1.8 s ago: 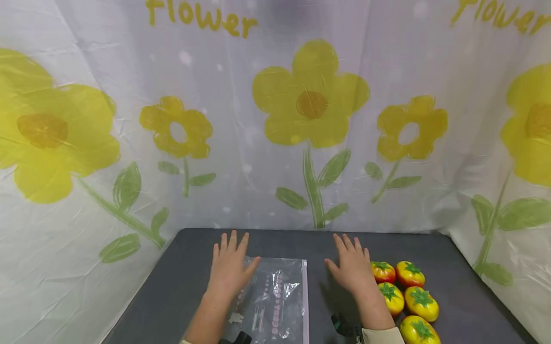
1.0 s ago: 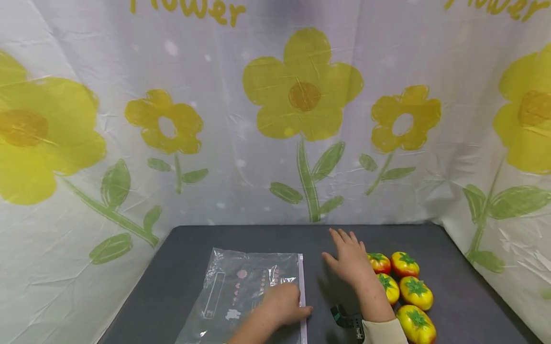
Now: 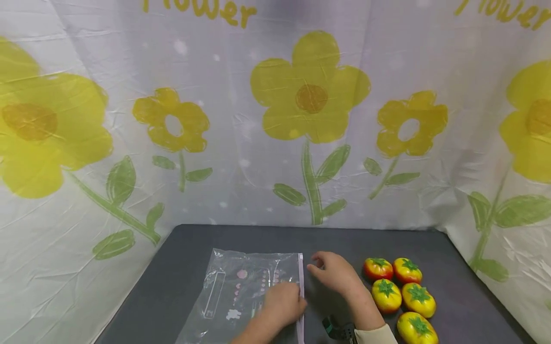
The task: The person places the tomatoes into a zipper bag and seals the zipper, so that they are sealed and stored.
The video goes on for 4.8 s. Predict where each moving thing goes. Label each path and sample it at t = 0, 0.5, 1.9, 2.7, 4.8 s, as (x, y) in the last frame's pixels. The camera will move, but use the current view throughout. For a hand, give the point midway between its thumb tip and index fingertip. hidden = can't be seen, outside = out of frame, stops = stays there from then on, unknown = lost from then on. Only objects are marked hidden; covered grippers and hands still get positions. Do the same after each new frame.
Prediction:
clear zipper bag: (248, 299) (243, 291) (231, 281) (235, 281) (242, 275)
red and yellow tomato: (378, 269) (378, 269) (370, 267) (298, 259) (281, 263)
left hand: (292, 301) (279, 281) (261, 266) (266, 264) (267, 262)
right hand: (304, 263) (296, 277) (368, 267) (291, 255) unknown

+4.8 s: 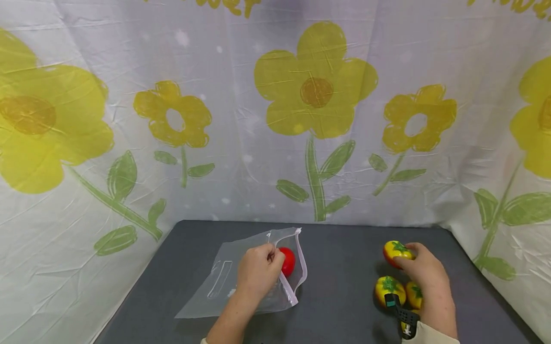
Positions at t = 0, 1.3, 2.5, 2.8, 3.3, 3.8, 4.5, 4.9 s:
red and yellow tomato: (389, 291) (389, 291) (389, 293) (386, 293) (373, 296) (332, 262) (288, 276) (289, 279)

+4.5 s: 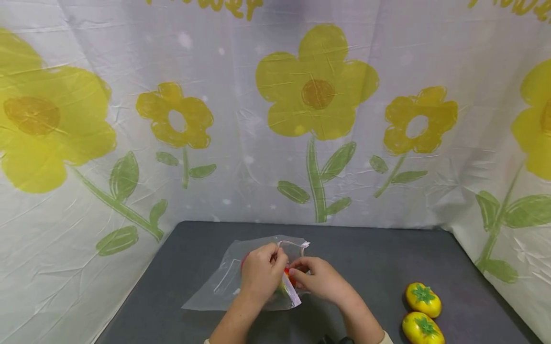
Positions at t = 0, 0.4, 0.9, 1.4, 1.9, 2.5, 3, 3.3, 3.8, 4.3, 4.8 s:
red and yellow tomato: (423, 300) (423, 300) (419, 290) (416, 280) (350, 262) (306, 277) (293, 278) (294, 277) (266, 277) stops
red and yellow tomato: (423, 330) (423, 330) (423, 330) (423, 330) (423, 330) (423, 330) (423, 330) (423, 330) (423, 330) (410, 324) (333, 287)
right hand: (283, 272) (327, 255) unknown

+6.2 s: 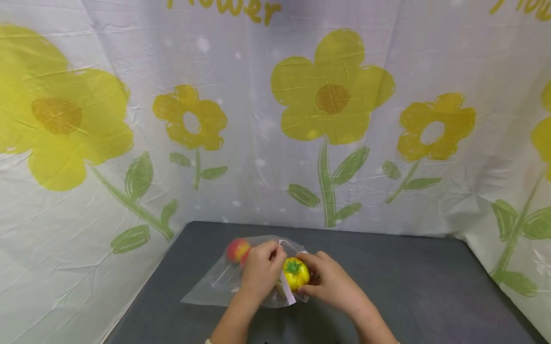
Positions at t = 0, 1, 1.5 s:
left hand: (274, 255) (264, 250) unknown
right hand: (292, 272) (281, 307) unknown

